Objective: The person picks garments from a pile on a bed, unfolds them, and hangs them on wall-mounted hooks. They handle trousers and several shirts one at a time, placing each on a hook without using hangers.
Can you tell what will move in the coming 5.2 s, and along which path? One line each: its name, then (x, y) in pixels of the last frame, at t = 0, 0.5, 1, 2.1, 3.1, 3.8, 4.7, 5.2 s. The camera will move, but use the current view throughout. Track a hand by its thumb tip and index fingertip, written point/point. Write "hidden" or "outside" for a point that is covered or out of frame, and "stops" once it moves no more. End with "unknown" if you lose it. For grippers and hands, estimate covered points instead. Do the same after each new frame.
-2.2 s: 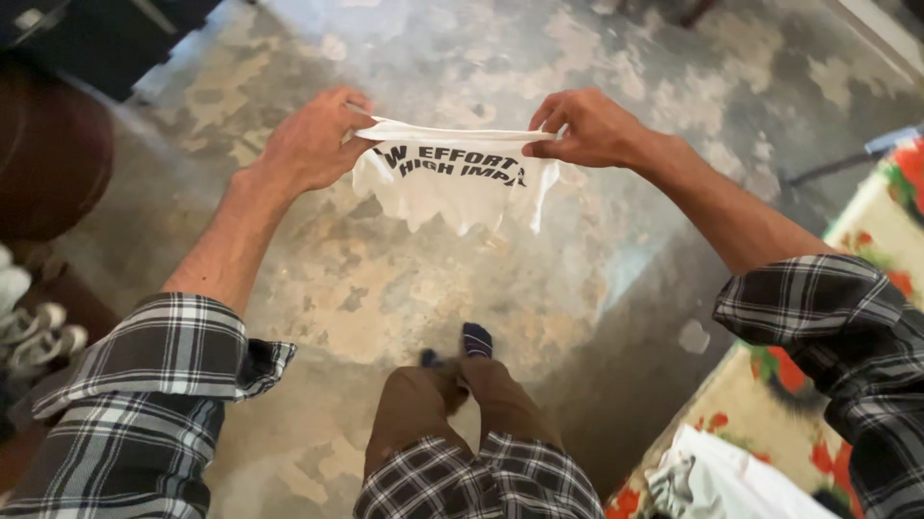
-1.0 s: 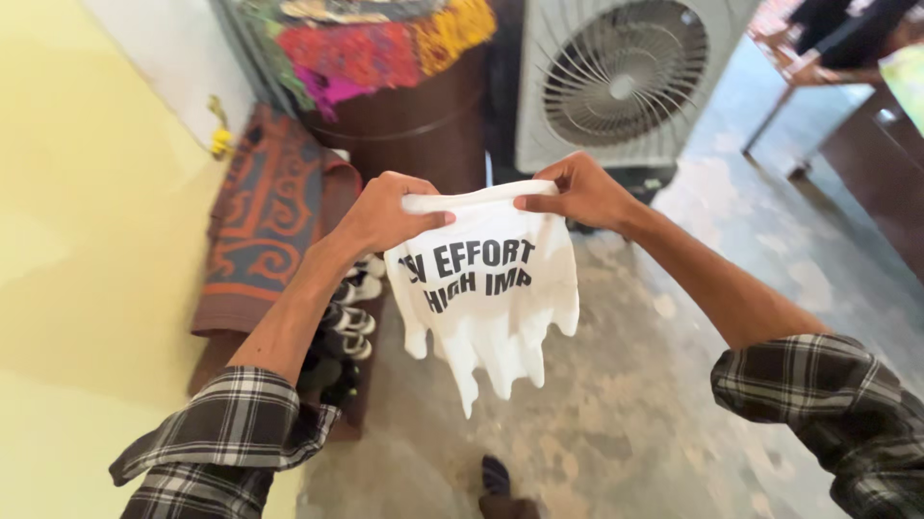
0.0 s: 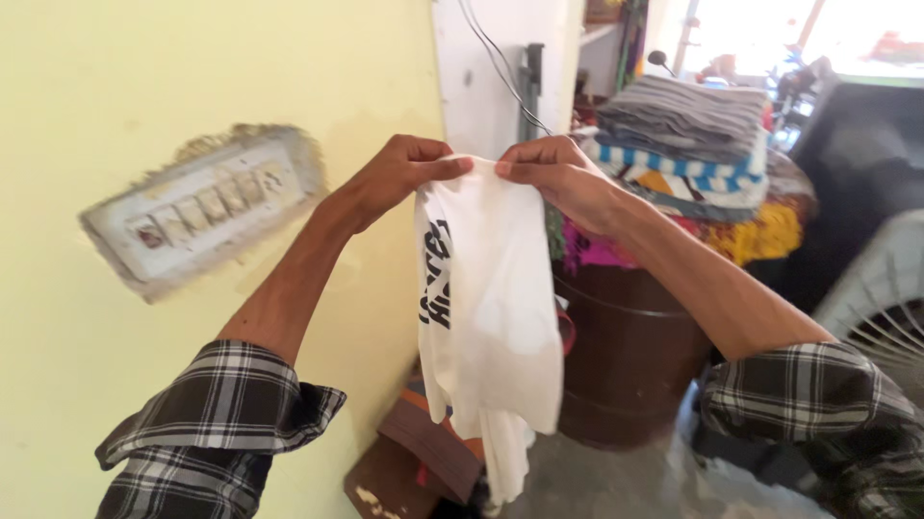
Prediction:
white T-shirt with black slogan: (488, 310) (399, 178) (341, 57) (323, 39) (359, 110) (359, 110) hidden hidden
left hand: (468, 167)/(462, 184) outside outside outside (258, 142)/(210, 92) (273, 313)/(194, 302) unknown
right hand: (504, 171)/(496, 186) outside outside outside (345, 105)/(342, 71) (341, 271)/(342, 218) outside unknown

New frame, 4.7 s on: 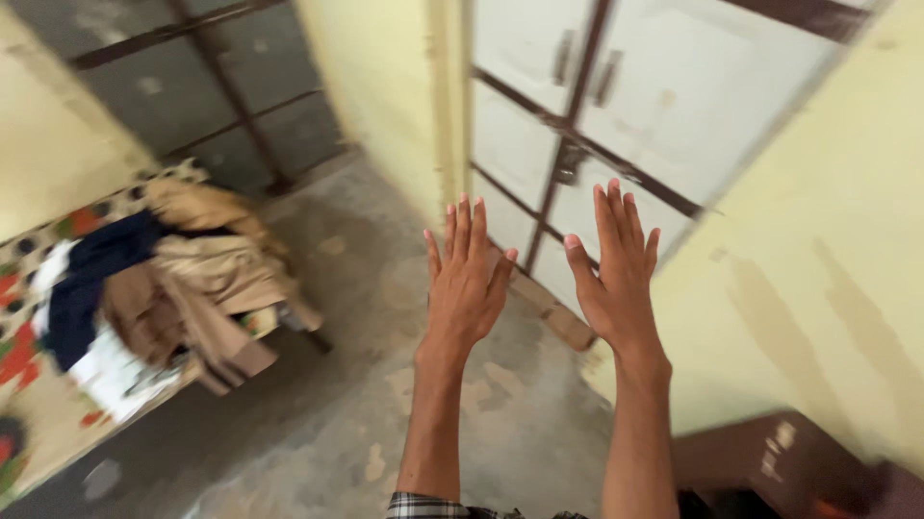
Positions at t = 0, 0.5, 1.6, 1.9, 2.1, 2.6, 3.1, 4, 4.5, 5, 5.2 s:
left hand: (513, 251)/(474, 200) (273, 264)/(222, 228) (111, 251)/(43, 241) (64, 260)/outside (29, 266)/outside outside outside outside outside outside/(2, 269) (9, 265)/(12, 266)
right hand: (568, 241)/(598, 188) (321, 240)/(340, 188) (151, 204)/(151, 167) (100, 209)/(98, 175) (55, 215)/(56, 178) outside outside outside outside (29, 242)/(31, 230) (37, 246)/(41, 235)

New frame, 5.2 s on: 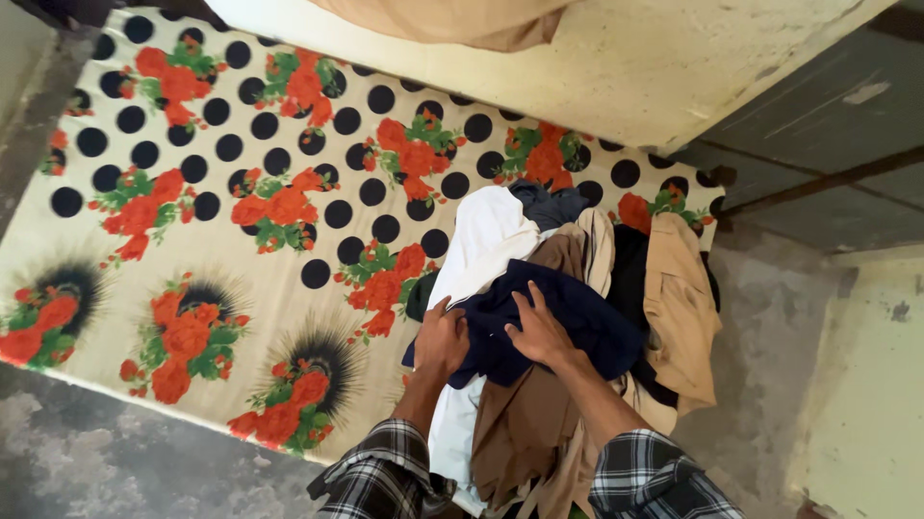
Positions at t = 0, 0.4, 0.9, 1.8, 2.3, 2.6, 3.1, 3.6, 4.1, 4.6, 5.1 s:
white T-shirt with gray and red print: (485, 245) (485, 245) (481, 254) (487, 277) (474, 333) (476, 367) (486, 368) (482, 459) outside outside outside
left hand: (464, 324)/(462, 311) (490, 320)/(467, 290) (472, 306)/(435, 276) (461, 329)/(445, 326) (469, 407)/(481, 406) (490, 429)/(498, 434) (430, 373)/(442, 376) outside outside unknown
right hand: (508, 330)/(517, 293) (495, 313)/(495, 289) (487, 313)/(499, 300) (482, 333)/(497, 312) (476, 341)/(475, 336) (481, 391)/(492, 368) (523, 368)/(511, 372) outside/(566, 458) outside outside outside

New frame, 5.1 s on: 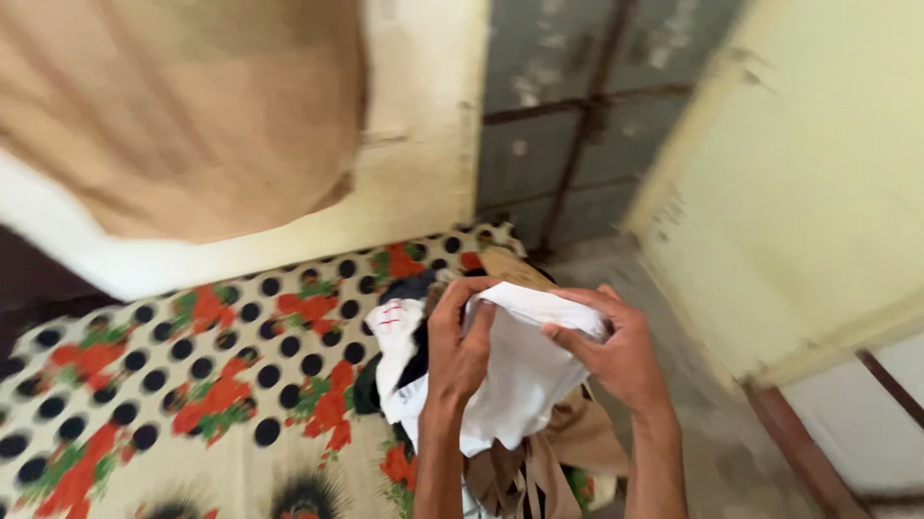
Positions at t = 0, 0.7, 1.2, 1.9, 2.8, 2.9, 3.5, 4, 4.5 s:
white T-shirt with gray and red print: (517, 368) (744, 463) outside outside outside outside hidden hidden hidden
left hand: (488, 301)/(494, 284) (844, 384)/(835, 373) outside outside unknown
right hand: (549, 324)/(554, 296) outside outside outside unknown

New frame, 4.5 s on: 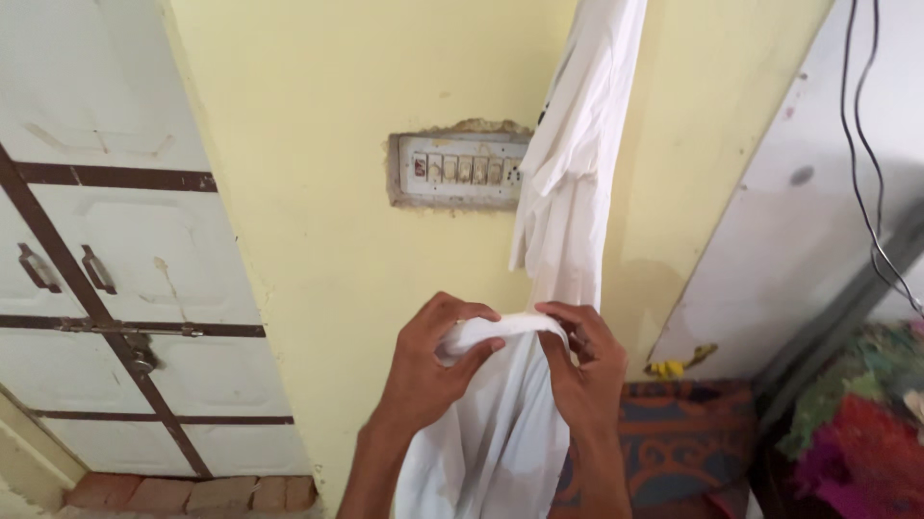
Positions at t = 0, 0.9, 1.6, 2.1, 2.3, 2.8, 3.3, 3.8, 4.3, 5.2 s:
white T-shirt with gray and red print: (491, 432) (539, 58) (551, 38) (552, 41) (541, 58) (503, 52) (532, 166) stops
left hand: (499, 342)/(489, 317) outside outside outside outside outside (522, 5)/outside (480, 178)/(450, 129) (457, 251)/(416, 213) (244, 446)/(187, 414)
right hand: (544, 328)/(543, 305) outside outside outside outside outside outside (559, 176)/(581, 138) (523, 253)/(529, 213) (288, 426)/(295, 366)

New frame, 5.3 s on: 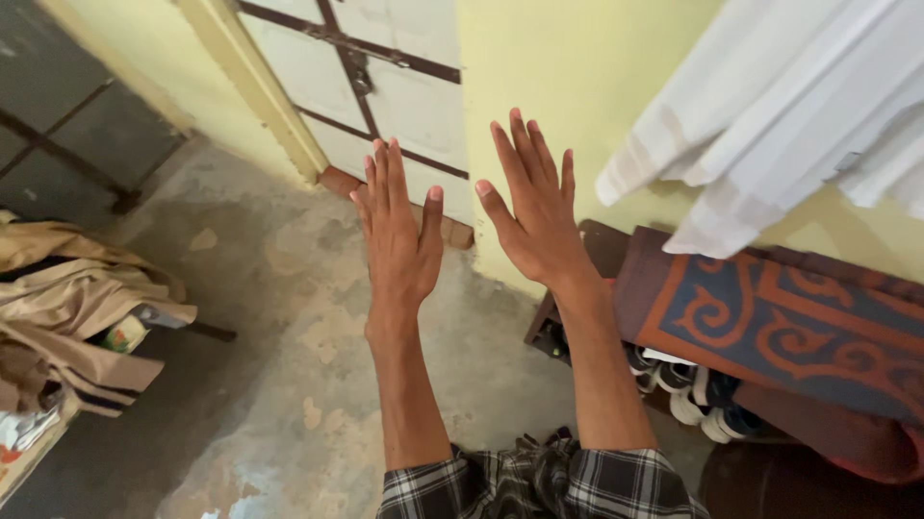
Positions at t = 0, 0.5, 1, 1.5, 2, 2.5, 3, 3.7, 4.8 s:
left hand: (437, 186)/(391, 139) (274, 217)/(214, 189) (165, 242)/(75, 241) (107, 297)/(12, 312) outside outside outside outside outside
right hand: (479, 183)/(494, 123) (301, 219)/(303, 160) (194, 225)/(177, 173) (120, 269)/(99, 229) outside outside outside outside outside

